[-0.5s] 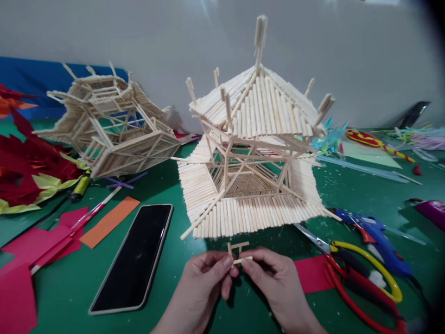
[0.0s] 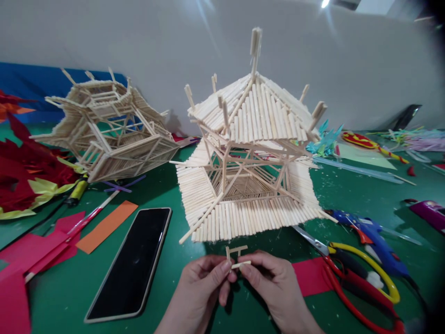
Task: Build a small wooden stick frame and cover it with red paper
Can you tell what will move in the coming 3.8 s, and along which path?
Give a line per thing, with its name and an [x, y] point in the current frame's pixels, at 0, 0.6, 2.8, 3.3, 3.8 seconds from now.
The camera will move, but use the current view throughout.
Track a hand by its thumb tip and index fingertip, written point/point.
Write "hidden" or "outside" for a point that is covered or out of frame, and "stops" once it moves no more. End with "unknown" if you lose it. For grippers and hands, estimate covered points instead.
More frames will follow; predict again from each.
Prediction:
small wooden stick frame: [230, 252] [231, 253] [253, 251] [249, 252] [273, 282]
short wooden stick: [241, 264] [242, 264] [259, 252] stops
blue hot glue gun: [369, 234] [369, 234] hidden hidden [353, 275]
left hand: [233, 261]/[235, 268] [233, 260]/[236, 269] [253, 252]/[256, 255] [249, 253]/[251, 257] [274, 283]/[278, 294]

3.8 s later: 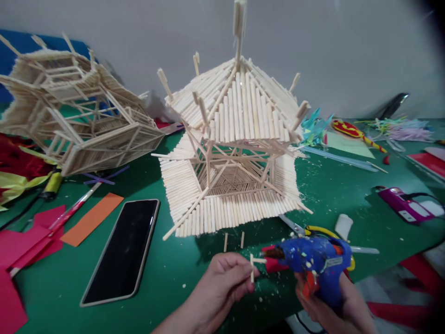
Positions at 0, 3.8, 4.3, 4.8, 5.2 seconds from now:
small wooden stick frame: [252, 265] [243, 255] [243, 255] [243, 253] [219, 257]
blue hot glue gun: [318, 259] hidden hidden [337, 259] [343, 211]
left hand: [253, 266]/[256, 275] [242, 253]/[243, 255] [242, 251]/[242, 253] [242, 252]/[243, 257] [220, 256]/[221, 259]

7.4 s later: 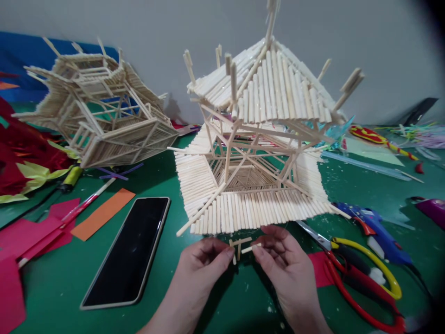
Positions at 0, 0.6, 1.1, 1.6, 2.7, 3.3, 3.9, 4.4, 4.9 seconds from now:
short wooden stick: [251, 248] [248, 247] [247, 247] [247, 247] [248, 260] [247, 259] [245, 261] stops
right hand: [255, 247]/[264, 231] [253, 247]/[265, 228] [253, 247]/[264, 228] [254, 247]/[263, 230] [257, 264]/[253, 258] [256, 263]/[251, 255] [254, 265]/[250, 259] [251, 264]/[249, 257] [246, 262]/[246, 255]

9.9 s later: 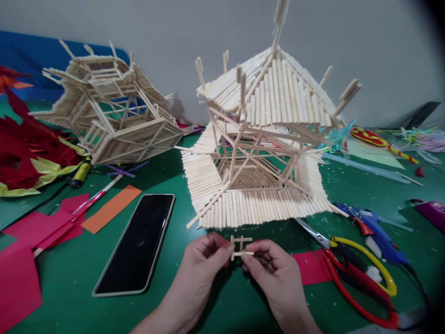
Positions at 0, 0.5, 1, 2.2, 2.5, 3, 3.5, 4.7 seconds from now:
small wooden stick frame: [234, 245] [235, 244] [235, 244] [242, 251] [242, 251] [241, 252] [241, 251] [239, 247]
short wooden stick: [243, 253] [244, 254] [245, 254] [247, 264] [245, 265] [246, 266] [245, 266] [243, 260]
left hand: [234, 244]/[230, 254] [235, 244]/[231, 252] [236, 245]/[232, 255] [243, 248]/[245, 253] [243, 251]/[245, 258] [242, 252]/[243, 255] [242, 251]/[242, 256] [240, 246]/[238, 246]
right hand: [244, 255]/[247, 251] [244, 255]/[247, 252] [245, 256]/[247, 253] [249, 270]/[245, 267] [249, 268]/[244, 267] [248, 270]/[244, 267] [249, 270]/[244, 269] [247, 267]/[243, 271]

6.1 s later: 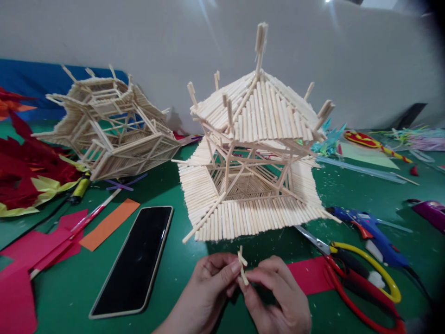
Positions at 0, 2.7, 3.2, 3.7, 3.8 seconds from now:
small wooden stick frame: [241, 263] [257, 252] [251, 251] stops
short wooden stick: [245, 279] [263, 266] [259, 264] stops
left hand: [242, 262]/[246, 268] [256, 249]/[255, 254] [252, 251]/[252, 255] stops
right hand: [248, 280]/[246, 280] [271, 273]/[279, 253] [260, 278]/[262, 263] [259, 274]/[259, 264] [260, 274]/[260, 265]

